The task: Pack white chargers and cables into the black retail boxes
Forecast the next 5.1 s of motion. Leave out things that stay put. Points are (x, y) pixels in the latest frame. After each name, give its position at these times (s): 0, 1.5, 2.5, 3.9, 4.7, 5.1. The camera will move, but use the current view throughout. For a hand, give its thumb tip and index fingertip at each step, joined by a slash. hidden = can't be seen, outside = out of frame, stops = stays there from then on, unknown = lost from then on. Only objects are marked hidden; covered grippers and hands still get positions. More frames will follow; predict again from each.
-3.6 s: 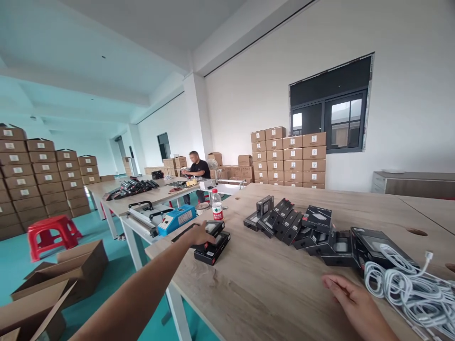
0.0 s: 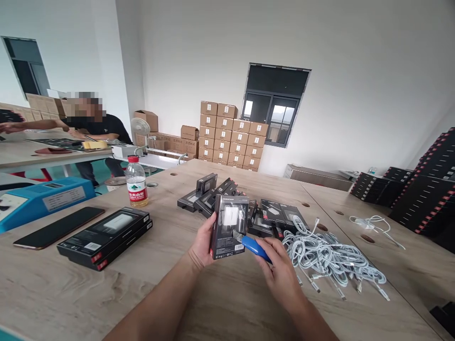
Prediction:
black retail charger box: (230, 226) (221, 214) (231, 228) (245, 239) (252, 248) (258, 245)
blue utility knife: (255, 247) (270, 243) (265, 238) (258, 242) (265, 245) (270, 245)
clear plastic wrap: hidden hidden (230, 259) (248, 271) (253, 278) (260, 274)
left hand: (219, 212)/(239, 216) (218, 211)/(227, 207) (228, 219)/(235, 224) (245, 233)/(251, 232) (258, 234)/(265, 232) (262, 237)/(259, 220)
right hand: (260, 254)/(255, 240) (269, 247)/(267, 235) (268, 247)/(267, 244) (258, 248)/(258, 243) (263, 237)/(263, 239) (273, 228)/(271, 233)

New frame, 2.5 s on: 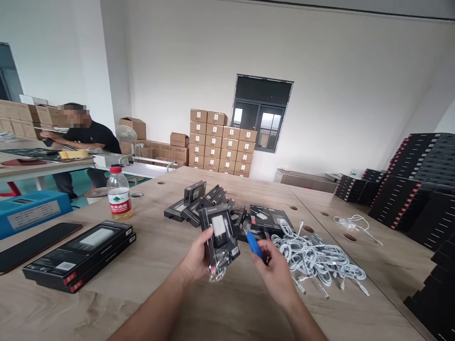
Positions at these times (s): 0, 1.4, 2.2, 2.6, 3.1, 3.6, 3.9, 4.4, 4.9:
black retail charger box: (220, 236) (234, 247) (240, 255) (246, 252) (211, 223) (200, 218) (177, 219) (173, 219) (158, 220)
blue utility knife: (254, 244) (247, 249) (253, 251) (260, 250) (257, 271) (258, 294) (262, 295) (258, 277) (270, 271)
clear plastic wrap: (219, 268) (236, 280) (241, 287) (248, 282) (241, 254) (226, 252) (219, 254) (216, 248) (233, 260)
left hand: (216, 227)/(224, 232) (233, 241)/(239, 239) (246, 241)/(253, 239) (249, 244)/(247, 226) (201, 214)/(216, 210) (185, 211)/(199, 207) (170, 213)/(179, 207) (159, 214)/(170, 209) (141, 217)/(158, 207)
right hand: (256, 254)/(255, 250) (246, 255)/(247, 250) (251, 244)/(252, 245) (260, 234)/(259, 240) (252, 270)/(253, 268) (256, 300)/(257, 293) (270, 308)/(266, 301) (267, 292)/(266, 284) (277, 284)/(276, 276)

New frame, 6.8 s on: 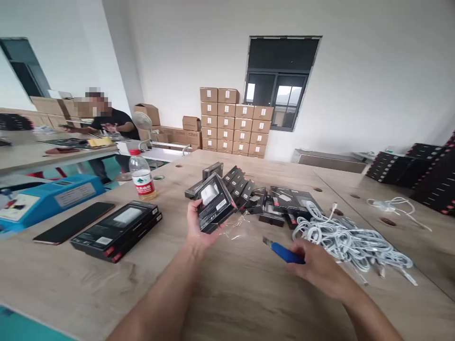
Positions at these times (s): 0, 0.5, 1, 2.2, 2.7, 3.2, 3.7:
black retail charger box: (214, 203) (245, 220) (261, 265) (262, 261) (242, 281) (239, 280) (240, 252)
blue utility knife: (284, 253) (294, 262) (305, 272) (305, 272) hidden hidden hidden
clear plastic wrap: (233, 227) (251, 260) (236, 271) (234, 264) (311, 292) (290, 264) (292, 280)
left hand: (201, 199)/(210, 198) (236, 211)/(254, 215) (260, 242)/(267, 260) (265, 244)/(269, 238) (248, 267)/(255, 259) (246, 268)/(250, 263) (238, 231)/(247, 225)
right hand: (288, 263)/(290, 259) (267, 246)/(263, 236) (308, 220)/(300, 218) (298, 228)/(289, 223) (291, 262)/(279, 269) (278, 256)/(280, 263) (280, 260)/(281, 263)

